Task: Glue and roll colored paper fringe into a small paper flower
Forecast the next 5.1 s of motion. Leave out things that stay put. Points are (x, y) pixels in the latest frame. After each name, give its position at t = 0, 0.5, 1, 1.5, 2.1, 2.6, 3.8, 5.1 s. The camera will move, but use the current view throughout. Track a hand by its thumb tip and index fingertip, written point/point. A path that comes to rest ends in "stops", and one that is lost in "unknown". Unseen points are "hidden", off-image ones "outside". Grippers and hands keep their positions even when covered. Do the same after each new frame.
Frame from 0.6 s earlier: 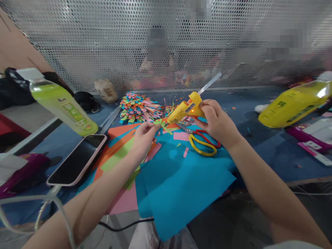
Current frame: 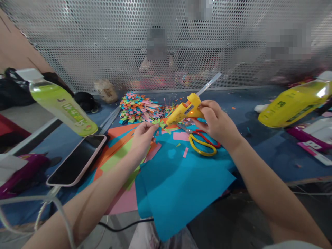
yellow hot glue gun: (186, 110) (185, 110) (185, 110) (186, 110) (207, 112) (217, 120) stops
small green and pink paper flower: (158, 123) (159, 124) (158, 123) (158, 122) (160, 122) (166, 123) (172, 127) (176, 132)
left hand: (160, 125)/(155, 129) (161, 125)/(156, 130) (161, 124)/(156, 129) (159, 124)/(154, 128) (162, 123)/(156, 126) (168, 127)/(162, 127) (175, 133)/(166, 130) (175, 138)/(170, 134)
right hand: (193, 119)/(194, 114) (194, 119)/(196, 115) (195, 118)/(196, 115) (193, 119)/(197, 115) (208, 119)/(212, 111) (187, 125)/(186, 127) (181, 140)/(183, 140) (180, 138)/(187, 143)

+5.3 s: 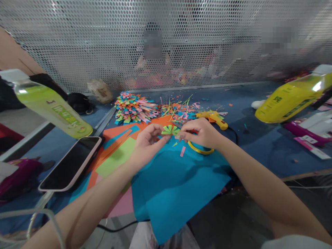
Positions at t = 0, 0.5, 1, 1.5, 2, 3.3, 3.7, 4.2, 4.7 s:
small green and pink paper flower: (170, 131) (172, 132) (173, 132) (168, 127) (174, 129) (174, 136) stops
left hand: (170, 136)/(165, 132) (171, 138)/(167, 133) (172, 138)/(167, 134) (161, 131)/(159, 128) (167, 143)/(167, 132) (168, 133)/(169, 135) (169, 133)/(170, 135) (170, 133)/(171, 134) (166, 130)/(170, 133)
right hand: (177, 136)/(182, 141) (178, 136)/(184, 141) (177, 137)/(186, 140) (179, 129)/(181, 138) (177, 135)/(179, 137) (179, 140)/(183, 142) stops

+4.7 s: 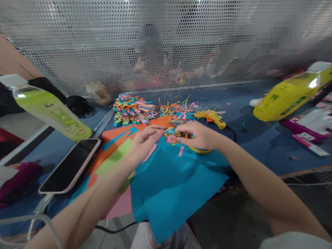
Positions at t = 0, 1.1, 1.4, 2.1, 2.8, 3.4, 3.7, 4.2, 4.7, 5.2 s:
small green and pink paper flower: (172, 136) (172, 137) (173, 138) (174, 135) (171, 131) (171, 128) (173, 127) (170, 134) (156, 126) (158, 127)
left hand: (163, 130)/(167, 133) (163, 130)/(169, 129) (162, 128)/(166, 127) (156, 125)/(153, 134) (169, 137)/(166, 136) (170, 135)/(165, 138) (168, 134)/(165, 129) (170, 137)/(164, 126) (156, 125)/(152, 119) (157, 126)/(153, 121)
right hand: (177, 139)/(181, 141) (176, 139)/(180, 142) (176, 141)/(182, 143) (176, 137)/(182, 140) (177, 132)/(178, 131) (177, 125)/(178, 132) (176, 127)/(179, 129) (173, 136)/(177, 137) (176, 144)/(170, 143) (177, 141)/(171, 142)

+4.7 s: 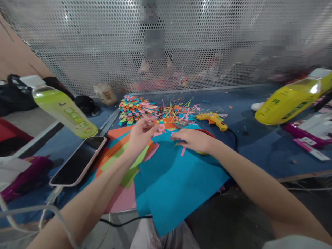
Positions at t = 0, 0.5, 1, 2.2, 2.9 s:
small green and pink paper flower: (160, 127) (162, 127) (162, 130) (170, 130) (176, 140)
left hand: (161, 125)/(156, 120) (162, 126)/(158, 122) (163, 130)/(158, 123) (166, 132)/(164, 124) (167, 136)/(165, 127)
right hand: (178, 144)/(172, 143) (179, 141)/(173, 142) (180, 143)/(174, 146) (175, 135)/(172, 128) (176, 147)/(172, 140)

